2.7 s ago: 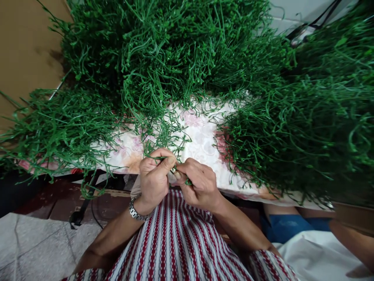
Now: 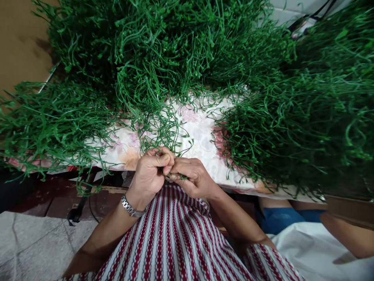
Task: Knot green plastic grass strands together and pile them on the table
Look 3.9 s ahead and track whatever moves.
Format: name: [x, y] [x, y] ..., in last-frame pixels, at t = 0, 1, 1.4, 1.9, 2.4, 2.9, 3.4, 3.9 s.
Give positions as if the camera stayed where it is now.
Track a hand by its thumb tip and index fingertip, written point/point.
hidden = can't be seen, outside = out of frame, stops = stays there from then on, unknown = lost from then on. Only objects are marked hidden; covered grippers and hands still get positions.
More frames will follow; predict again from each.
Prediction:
green plastic grass strand bunch: [169, 170] [170, 162] [166, 159] [169, 164] [173, 146] [173, 157] [175, 163] [177, 166]
left hand: [174, 153]/[169, 163] [161, 150]/[163, 151] [161, 147]/[163, 146] [169, 149]/[173, 151] [173, 134]/[175, 134] [173, 144]/[172, 145] [174, 155]/[173, 149] [175, 164]/[173, 167]
right hand: [172, 175]/[171, 180] [184, 160]/[182, 165] [184, 165]/[182, 153] [182, 168]/[174, 161] [180, 151]/[177, 141] [183, 158]/[180, 149] [181, 169]/[178, 163] [183, 171]/[181, 168]

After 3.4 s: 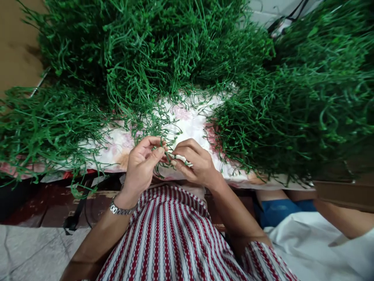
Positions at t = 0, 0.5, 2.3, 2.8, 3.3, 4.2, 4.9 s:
green plastic grass strand bunch: hidden hidden [155, 130] [148, 140] [164, 142] [207, 137] [228, 147]
left hand: [167, 148]/[165, 143] [168, 158]/[167, 161] [153, 154]/[157, 154] [159, 183]/[168, 179] [144, 170]/[151, 157] [153, 143]/[164, 130] [151, 139]/[160, 129]

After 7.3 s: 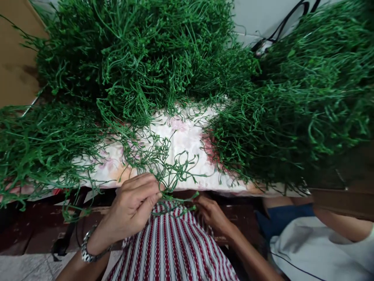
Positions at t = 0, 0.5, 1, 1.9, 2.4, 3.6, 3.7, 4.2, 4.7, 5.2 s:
green plastic grass strand bunch: [174, 181] [181, 201] [174, 177] [180, 209] [179, 203] [175, 198] [172, 201] [175, 203] [178, 203] [177, 199]
left hand: [156, 191]/[161, 198] [169, 194]/[177, 201] [169, 195]/[178, 189] [165, 190]/[177, 196] [162, 185]/[174, 189] [170, 191]/[172, 199] [167, 189]/[170, 197] [169, 192]/[173, 196] [174, 192]/[176, 197] [173, 195]/[178, 197]
right hand: [197, 203]/[194, 208] [197, 190]/[194, 188] [187, 179]/[182, 172] [188, 188]/[179, 188] [200, 203]/[191, 202] [183, 190]/[180, 186] [197, 184]/[190, 168] [181, 195]/[174, 186] [181, 190]/[182, 194] [183, 190]/[179, 191]

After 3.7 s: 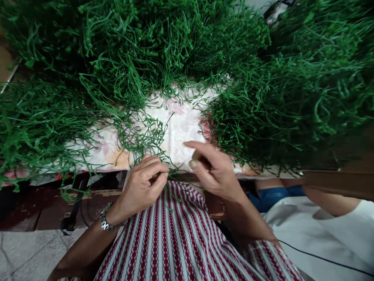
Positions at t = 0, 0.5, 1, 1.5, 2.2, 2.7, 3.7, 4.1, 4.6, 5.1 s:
green plastic grass strand bunch: [170, 181] [172, 183] [175, 183] [175, 179] [173, 179] [179, 191] [178, 180] [175, 187] [171, 173] [175, 152]
left hand: [165, 170]/[167, 177] [167, 173]/[171, 177] [172, 173]/[174, 177] [171, 175]/[176, 177] [171, 181]/[173, 188] [176, 187]/[173, 194] [173, 177]/[171, 184] [169, 186]/[167, 196] [161, 166]/[159, 173] [171, 150]/[173, 154]
right hand: [195, 163]/[188, 148] [179, 175]/[171, 167] [179, 170]/[179, 174] [181, 171]/[176, 171] [181, 182]/[182, 185] [181, 192]/[182, 190] [178, 181]/[177, 177] [183, 189]/[182, 188] [203, 163]/[203, 166] [178, 153]/[175, 149]

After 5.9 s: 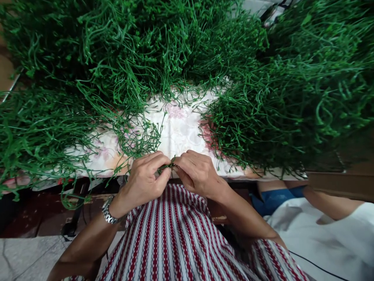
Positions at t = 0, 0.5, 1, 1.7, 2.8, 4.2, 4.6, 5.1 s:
green plastic grass strand bunch: [172, 164] [173, 167] [169, 162] [171, 170] [186, 168] hidden hidden hidden
small green plastic grass sprig: hidden hidden hidden hidden hidden [171, 155] [159, 154] [158, 159]
left hand: [167, 166]/[170, 169] [165, 172]/[168, 179] [163, 164]/[163, 167] [166, 169]/[169, 172] [157, 170]/[159, 176] [159, 158]/[160, 163] [158, 159]/[162, 159] [155, 152]/[153, 156]
right hand: [177, 167]/[174, 168] [180, 171]/[178, 177] [178, 167]/[170, 165] [175, 172]/[172, 170] [194, 165]/[192, 169] [209, 155]/[202, 145] [163, 163]/[161, 153] [158, 165]/[162, 174]

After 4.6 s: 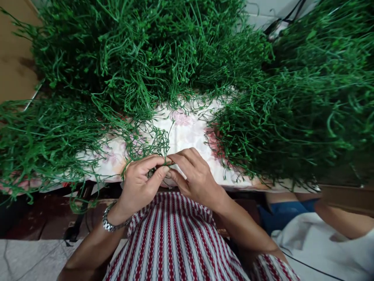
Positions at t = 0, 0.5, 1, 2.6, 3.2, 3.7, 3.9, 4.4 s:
small green plastic grass sprig: [167, 162] [166, 167] [165, 187] hidden hidden hidden hidden hidden
green plastic grass strand bunch: hidden hidden hidden [167, 186] [195, 172] [187, 190] [185, 188] [181, 168]
left hand: [165, 167]/[169, 168] [163, 160]/[160, 164] [147, 139]/[144, 144] [178, 263]/[165, 261] [181, 173]/[198, 149] [175, 174]/[193, 176] [172, 174]/[186, 174] [165, 169]/[169, 174]
right hand: [170, 171]/[168, 161] [166, 173]/[169, 182] [166, 192]/[165, 203] [180, 180]/[177, 175] [203, 151]/[202, 154] [184, 156]/[185, 159] [187, 149]/[181, 150] [196, 188]/[192, 171]

